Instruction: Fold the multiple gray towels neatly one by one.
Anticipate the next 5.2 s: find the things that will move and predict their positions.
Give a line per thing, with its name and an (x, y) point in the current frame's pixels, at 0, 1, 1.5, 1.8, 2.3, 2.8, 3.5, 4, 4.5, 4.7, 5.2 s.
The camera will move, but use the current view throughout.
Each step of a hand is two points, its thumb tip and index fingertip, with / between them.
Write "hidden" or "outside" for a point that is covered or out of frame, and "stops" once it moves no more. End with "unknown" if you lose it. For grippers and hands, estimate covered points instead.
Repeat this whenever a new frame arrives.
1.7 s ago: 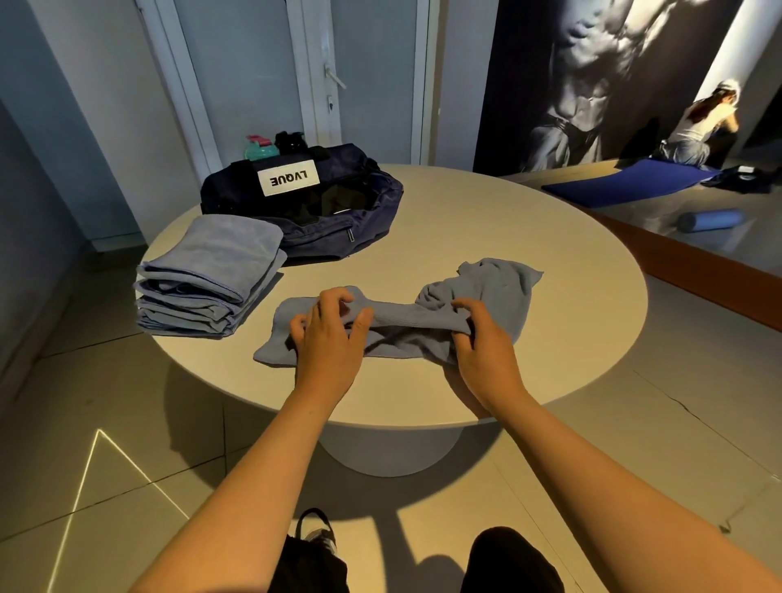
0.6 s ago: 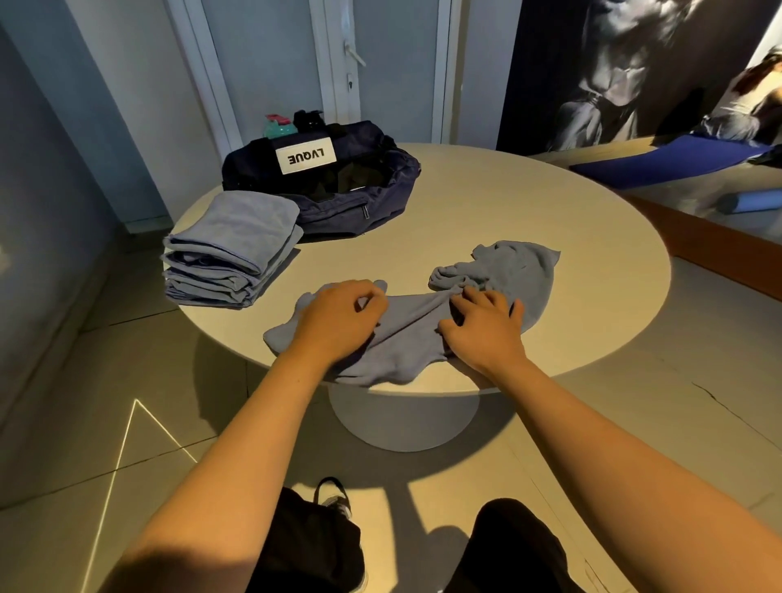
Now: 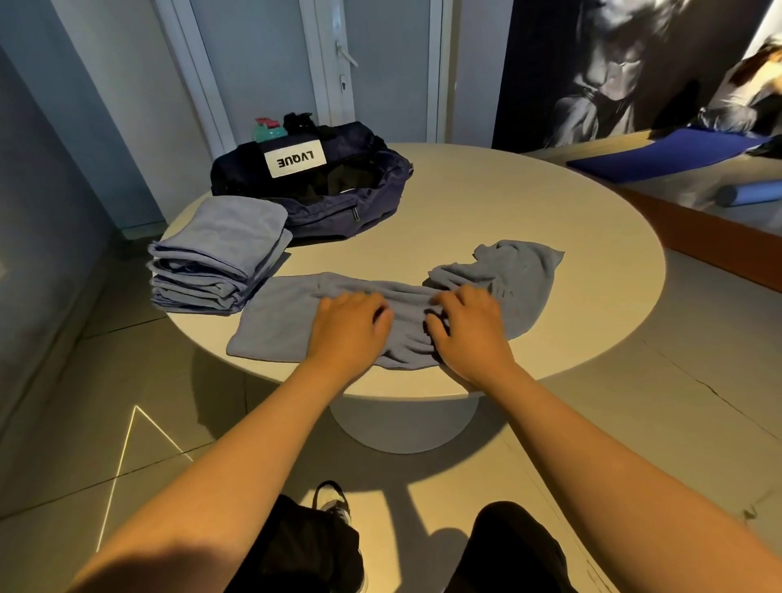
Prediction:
gray towel: (409, 318) (443, 287) (443, 286) (440, 286) (438, 288) (430, 293) (403, 311) (424, 314) (454, 319) (422, 315) (456, 310)
left hand: (384, 306)/(383, 309) (393, 320)/(395, 300) (385, 314)/(384, 310) (376, 297)/(379, 295) (347, 323)/(361, 303) (334, 299)/(333, 320) (370, 301)/(372, 311) (400, 314)/(398, 290) (448, 319)/(447, 317) (470, 306)/(464, 328) (451, 264)/(453, 231)
right hand: (432, 312)/(436, 303) (442, 321)/(427, 309) (402, 315)/(396, 298) (417, 304)/(410, 298) (417, 303)/(424, 337) (399, 318)/(403, 334) (418, 314)/(414, 315) (470, 302)/(471, 298) (516, 308)/(520, 315) (540, 313)/(539, 298) (552, 266)/(556, 233)

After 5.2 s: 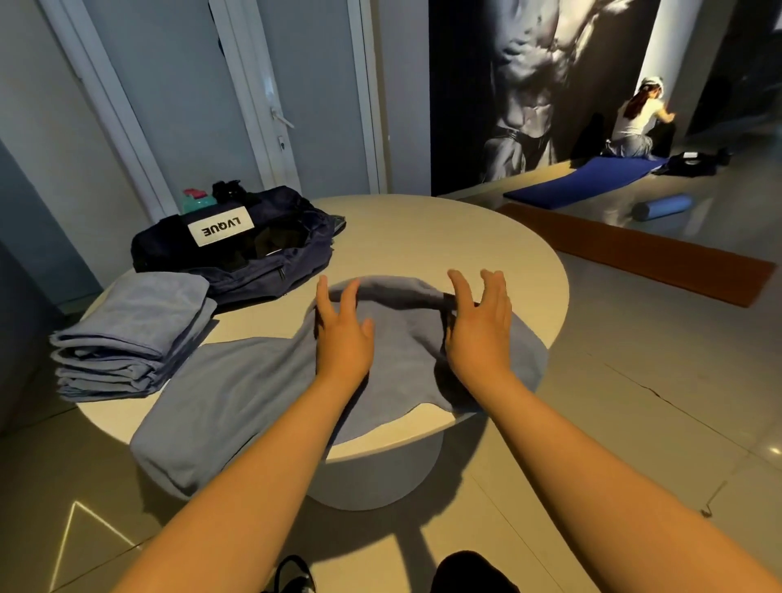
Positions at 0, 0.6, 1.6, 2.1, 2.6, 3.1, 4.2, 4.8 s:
gray towel: (373, 363) (354, 369) (341, 384) (369, 369) (346, 369) (351, 378) (347, 356) (325, 377)
left hand: (365, 318)/(363, 287) (426, 384)/(435, 352) (324, 339)/(314, 333) (355, 345)/(345, 316) (278, 350)/(286, 328) (284, 372)/(282, 382) (248, 356)/(258, 339) (270, 384)/(274, 402)
right hand: (454, 311)/(454, 280) (491, 353)/(503, 342) (389, 373)/(387, 350) (396, 361)/(407, 348) (350, 368)/(342, 359) (379, 375)/(371, 349) (299, 332)/(272, 305) (318, 328)/(310, 321)

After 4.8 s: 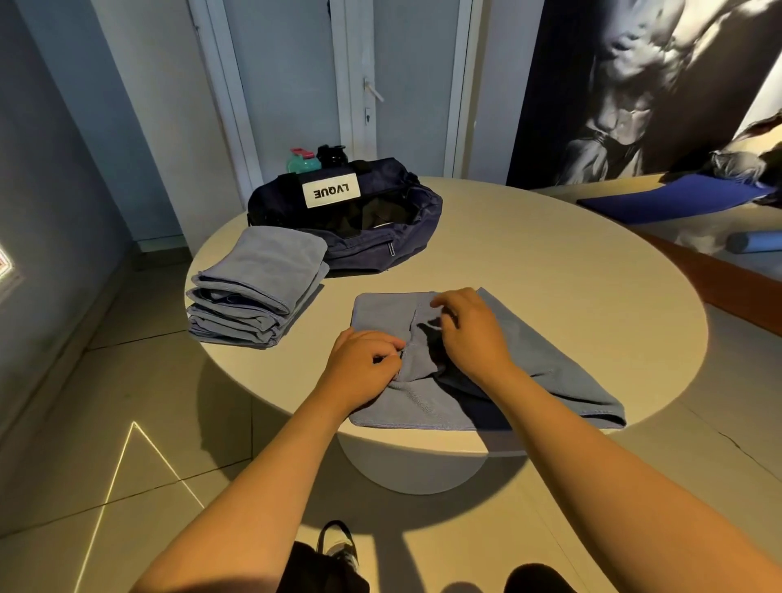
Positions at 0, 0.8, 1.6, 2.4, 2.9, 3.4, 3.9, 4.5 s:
gray towel: (450, 362) (450, 363) (450, 331) (467, 333) stops
left hand: (395, 358)/(399, 378) (412, 342)/(419, 319) (401, 312)/(392, 291) (421, 360)/(419, 318) (361, 343)/(387, 322) (412, 373)/(420, 356) (403, 368)/(421, 361) (426, 381)/(446, 372)
right hand: (446, 310)/(435, 302) (454, 320)/(451, 306) (464, 315)/(467, 320) (502, 347)/(503, 329) (458, 364)/(453, 350) (473, 370)/(462, 357) (496, 369)/(490, 390) (523, 376)/(520, 355)

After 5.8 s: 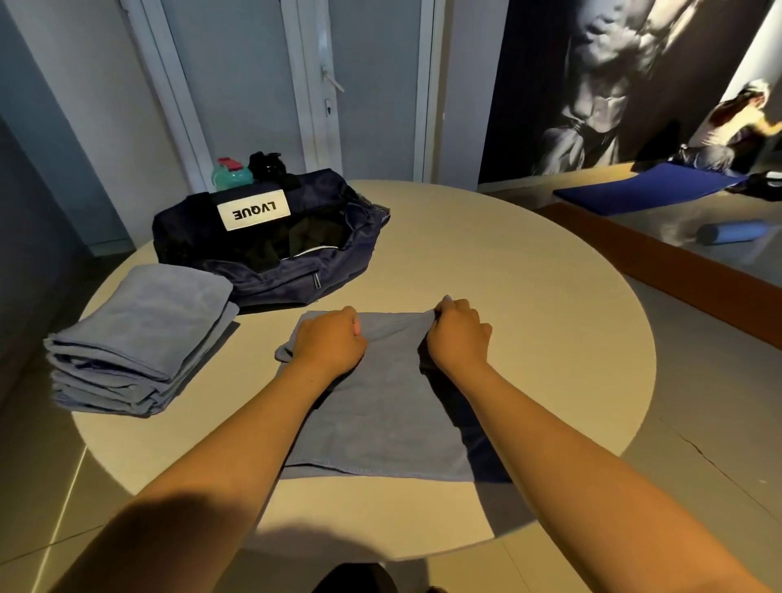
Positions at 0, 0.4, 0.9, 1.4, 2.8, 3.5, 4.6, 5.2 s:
gray towel: (389, 394) (393, 393) (389, 390) (385, 391) (395, 389) (360, 408) (362, 406) (351, 409)
left hand: (353, 332)/(352, 335) (361, 334)/(358, 315) (322, 332)/(332, 322) (312, 319)/(316, 305) (322, 389)/(327, 362) (328, 440)/(333, 400) (384, 360)/(381, 336) (417, 424)/(406, 384)
right hand: (445, 324)/(445, 304) (445, 323)/(451, 297) (398, 326)/(399, 309) (389, 336)/(403, 320) (338, 368)/(351, 360) (376, 413)/(384, 399) (407, 351)/(413, 344) (469, 418)/(475, 402)

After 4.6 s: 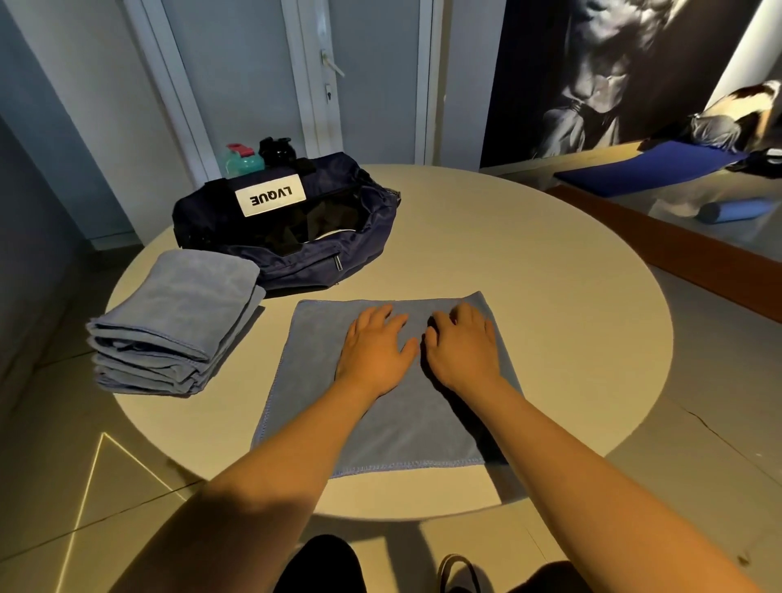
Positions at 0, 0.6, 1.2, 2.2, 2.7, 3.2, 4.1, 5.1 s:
gray towel: (391, 381) (384, 383) (416, 392) (390, 367) (384, 376) (381, 381) (380, 385) (391, 379)
left hand: (411, 337)/(405, 315) (449, 395)/(434, 358) (473, 384)/(489, 369) (379, 390)/(382, 345) (343, 416)/(362, 363) (340, 422)/(348, 411) (320, 416)/(345, 409) (356, 329)/(357, 307)
right hand: (434, 327)/(437, 321) (499, 388)/(503, 373) (531, 393)/(518, 364) (422, 403)/(411, 382) (383, 443)/(364, 394) (417, 432)/(399, 405) (419, 452)/(395, 427) (421, 322)/(432, 303)

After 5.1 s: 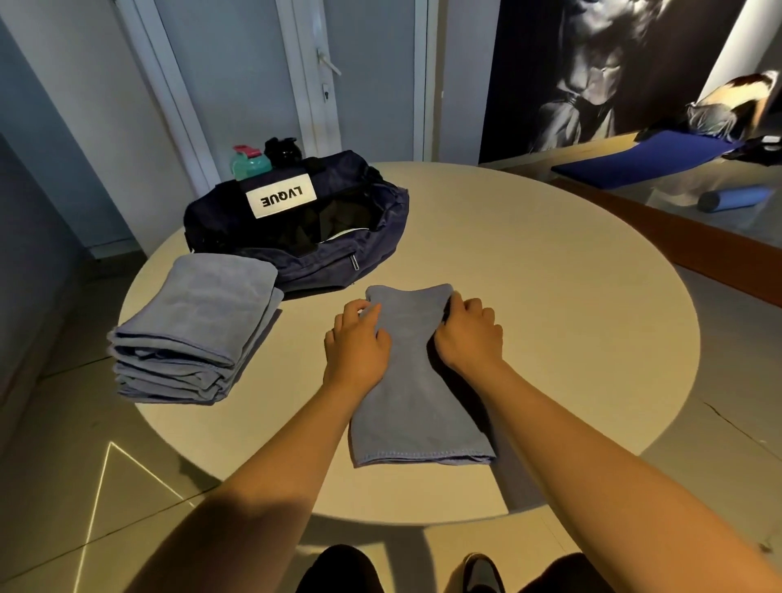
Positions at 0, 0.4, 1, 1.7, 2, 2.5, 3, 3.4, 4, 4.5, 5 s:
gray towel: (415, 377) (415, 378) (419, 386) (419, 397) (416, 393) (420, 337) (426, 368) (426, 380) stops
left hand: (378, 327)/(377, 305) (385, 315)/(374, 293) (390, 316)/(396, 300) (398, 310)/(384, 298) (401, 316)/(395, 294) (382, 259)/(387, 241) (387, 384)/(397, 374) (397, 405)/(414, 374) (397, 417)/(411, 388) (417, 419)/(420, 382) (414, 409)/(403, 364)
right hand: (444, 318)/(453, 299) (424, 314)/(438, 290) (432, 316)/(433, 314) (438, 326)/(435, 314) (432, 314)/(447, 292) (448, 271)/(434, 251) (478, 364)/(454, 325) (484, 395)/(464, 376) (475, 410)/(452, 392) (472, 398)/(461, 387) (459, 408)/(454, 389)

